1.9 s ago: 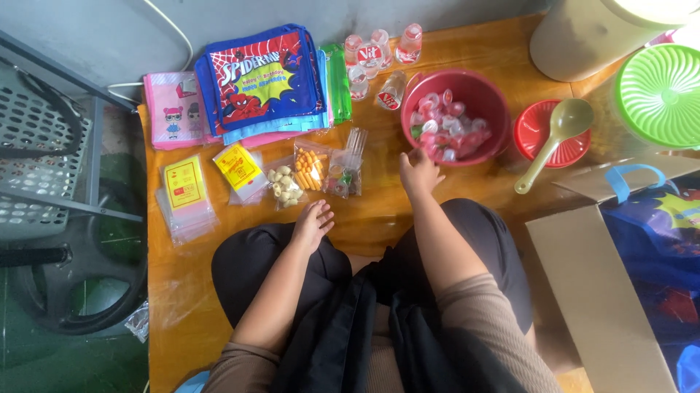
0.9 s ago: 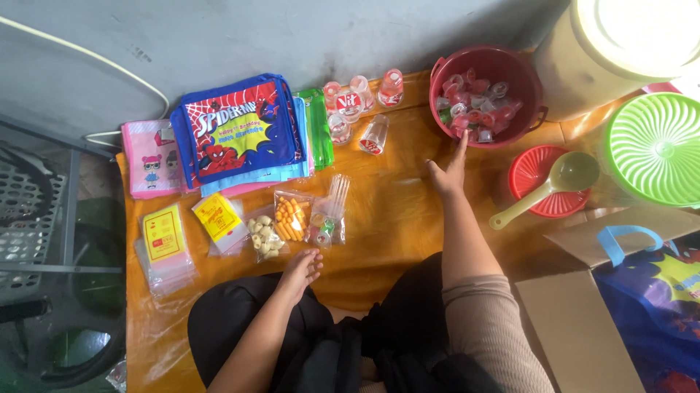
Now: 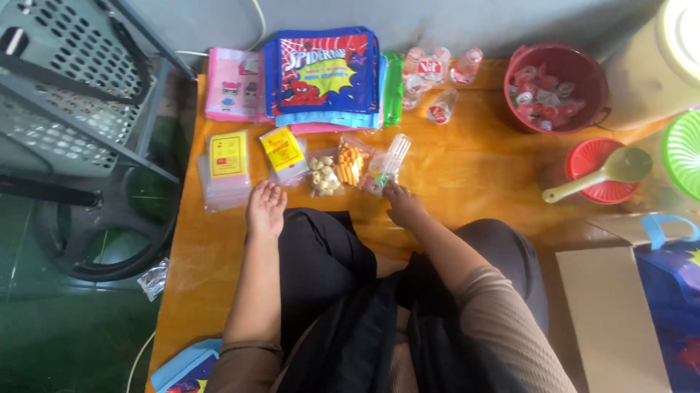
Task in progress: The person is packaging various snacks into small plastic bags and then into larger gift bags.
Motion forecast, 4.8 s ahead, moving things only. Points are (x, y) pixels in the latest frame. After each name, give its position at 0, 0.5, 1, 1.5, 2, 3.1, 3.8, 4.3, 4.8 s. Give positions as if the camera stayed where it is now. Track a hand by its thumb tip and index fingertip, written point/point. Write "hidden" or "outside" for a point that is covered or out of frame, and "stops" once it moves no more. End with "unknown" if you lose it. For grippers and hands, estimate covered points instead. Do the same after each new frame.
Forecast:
blue Spider-Man gift bag: (323, 73) (323, 73) (323, 73) (317, 77) (341, 61) (408, 198) (385, 210) (410, 219) (412, 224)
small bag of brown cookies: (385, 172) (405, 178) (397, 180) stops
left hand: (263, 185)/(263, 182) (272, 179)/(274, 178) (297, 159)/(289, 152) (322, 109)/(327, 98) (325, 90)/(324, 90) (358, 188)/(342, 182) (365, 200)/(354, 195) (380, 251)/(363, 222) (367, 217)/(384, 207)
right hand: (388, 212)/(385, 192) (397, 214)/(400, 185) (418, 196)/(423, 174) (424, 205)/(427, 190) (424, 188)/(425, 176) (435, 190)/(441, 193) (410, 213)/(411, 200) (442, 187)/(436, 184) (431, 179)/(440, 151)

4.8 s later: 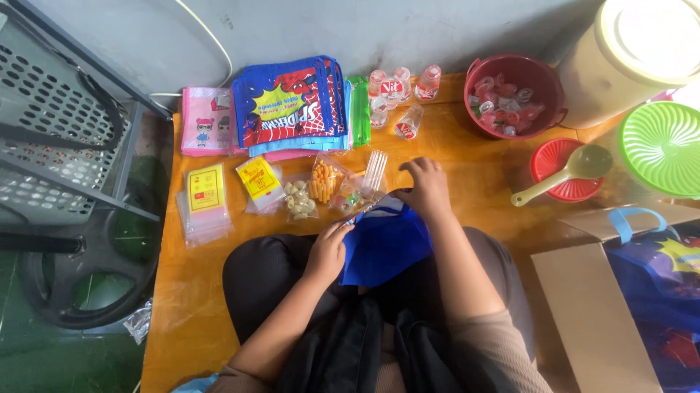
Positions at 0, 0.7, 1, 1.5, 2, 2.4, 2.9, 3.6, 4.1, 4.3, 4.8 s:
blue Spider-Man gift bag: (383, 242) (391, 230) (389, 223) (382, 226) (382, 209) (381, 218) (379, 238) (389, 228) (386, 239) (383, 238) (371, 229)
Vit water cup: (408, 122) (408, 122) (408, 122) (408, 122) (408, 122) (409, 140) (393, 205) (396, 223) hidden hidden hidden
left hand: (338, 240)/(353, 229) (335, 233)/(350, 214) (334, 231)/(344, 207) (338, 229)/(340, 200) (343, 235)/(349, 201) (346, 238)/(353, 203) (348, 244)/(352, 207) (363, 252)/(365, 233) (362, 288)/(366, 286) (357, 286)/(363, 281) (365, 262)/(357, 260)
right hand: (397, 196)/(402, 168) (376, 249)/(377, 234) (374, 258)/(374, 244) (371, 269)/(371, 257) (391, 162)/(382, 164) (407, 155)/(407, 140) (422, 206)/(407, 194) (397, 242)/(394, 233) (404, 226)/(407, 220) (401, 234)/(408, 226) (391, 219)/(390, 223)

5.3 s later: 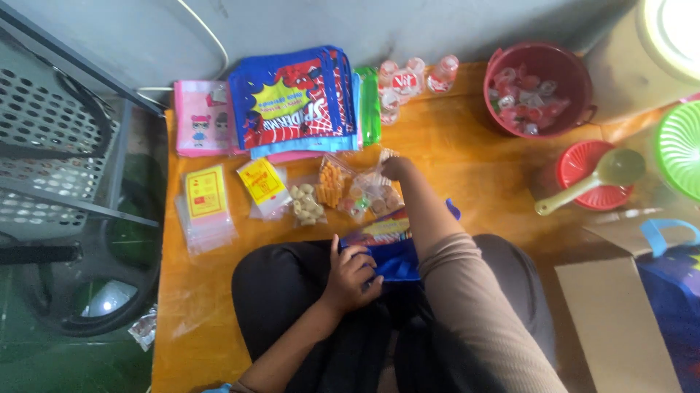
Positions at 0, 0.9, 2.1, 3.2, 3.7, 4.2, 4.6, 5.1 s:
blue Spider-Man gift bag: (388, 249) (405, 244) (406, 251) (406, 261) (391, 254) (398, 242) (393, 249) (395, 250)
bundle of wrapped straws: (385, 163) (399, 238) (367, 241) (383, 212) (401, 151) stops
small bag of colorful jelly cups: (359, 200) (359, 200) (359, 200) (359, 200) (359, 200) (361, 201) (354, 190) (402, 244)
left hand: (385, 276)/(371, 278) (384, 276)/(374, 225) (374, 244)/(373, 246) (378, 259)/(369, 243) (367, 275)/(361, 277) (369, 277)/(375, 278) (373, 278)/(378, 259) (353, 267)/(353, 231)
right hand: (381, 173)/(382, 165) (404, 247)/(410, 239) (430, 235)/(430, 229) (405, 248)/(401, 249) (373, 201)/(369, 183) (369, 191)/(382, 184) (357, 184)/(357, 181) (396, 236)/(398, 228)

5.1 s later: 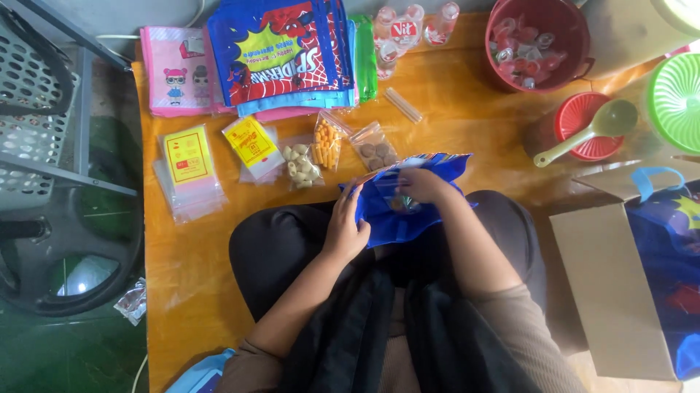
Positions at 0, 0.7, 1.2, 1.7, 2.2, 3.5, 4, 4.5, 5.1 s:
blue Spider-Man gift bag: (405, 202) (422, 186) (418, 182) (407, 193) (403, 197) (407, 196) (417, 185) stops
small bag of brown cookies: (374, 150) (374, 150) (374, 150) (374, 150) (374, 150) (372, 196) (377, 194) (382, 193) (385, 194)
small bag of white round snacks: (301, 165) (303, 164) (293, 161) (378, 197) hidden hidden hidden hidden hidden
small bag of orange snack sticks: (328, 142) (328, 142) (328, 142) (328, 142) (328, 142) (328, 142) (330, 133) (332, 145) (397, 182)
left hand: (361, 221)/(362, 183) (374, 223)/(370, 188) (374, 218)/(371, 186) (371, 222)/(369, 178) (380, 238)/(394, 203) (362, 214)/(358, 176) (367, 222)/(366, 188) (370, 211)/(366, 179) (367, 199)/(375, 176)
right hand: (398, 191)/(399, 184) (298, 159)/(309, 157) (300, 164)/(304, 147) (385, 202)/(393, 197) (376, 117)/(390, 98) (384, 188)/(387, 181) (316, 144)/(319, 130) (338, 142)/(336, 141) (402, 194)/(408, 162)

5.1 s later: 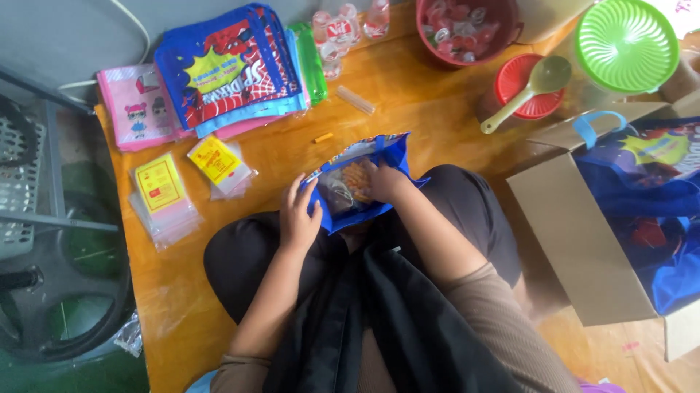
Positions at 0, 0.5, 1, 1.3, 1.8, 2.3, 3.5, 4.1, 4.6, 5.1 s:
blue Spider-Man gift bag: (359, 183) (365, 184) (390, 180) (385, 188) (415, 177) outside outside outside (659, 178) (659, 178)
large cream lidded container: (552, 13) (552, 13) (552, 13) (552, 13) (552, 13) (552, 13) (552, 13) (552, 13) (552, 13) outside
left hand: (318, 202)/(317, 179) (326, 173)/(331, 174) (399, 216)/(399, 196) (373, 175)/(378, 179) (526, 255)/(527, 259) (471, 255)/(492, 233) (303, 182)/(302, 168) (228, 196)/(225, 189) (242, 192)/(239, 186) (229, 185)/(230, 184)
right hand: (362, 192)/(363, 160) (397, 237)/(390, 227) (410, 207)/(401, 201) (396, 206)/(424, 151) (417, 196)/(423, 175) outside (678, 197)/outside (668, 187)/outside (529, 104)/(559, 84) outside

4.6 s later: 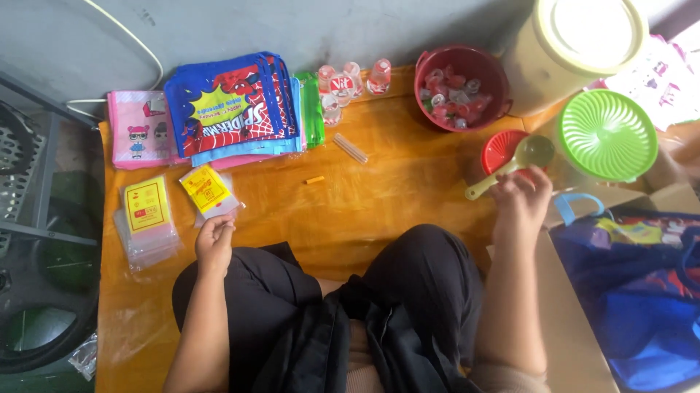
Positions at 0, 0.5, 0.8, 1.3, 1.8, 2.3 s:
large cream lidded container: (571, 46) (578, 24) (577, 39) outside (326, 217) (324, 227)
left hand: (230, 225)/(229, 218) (220, 215)/(221, 213) (227, 218)/(229, 217) (230, 215)/(230, 212) (212, 214)/(216, 210) (286, 250)/(260, 217)
right hand: (505, 182)/(533, 169) (598, 43)/(573, 64) (586, 68)/(583, 70) (588, 93)/(610, 68) (381, 205)/(379, 198) (326, 160)/(348, 152)

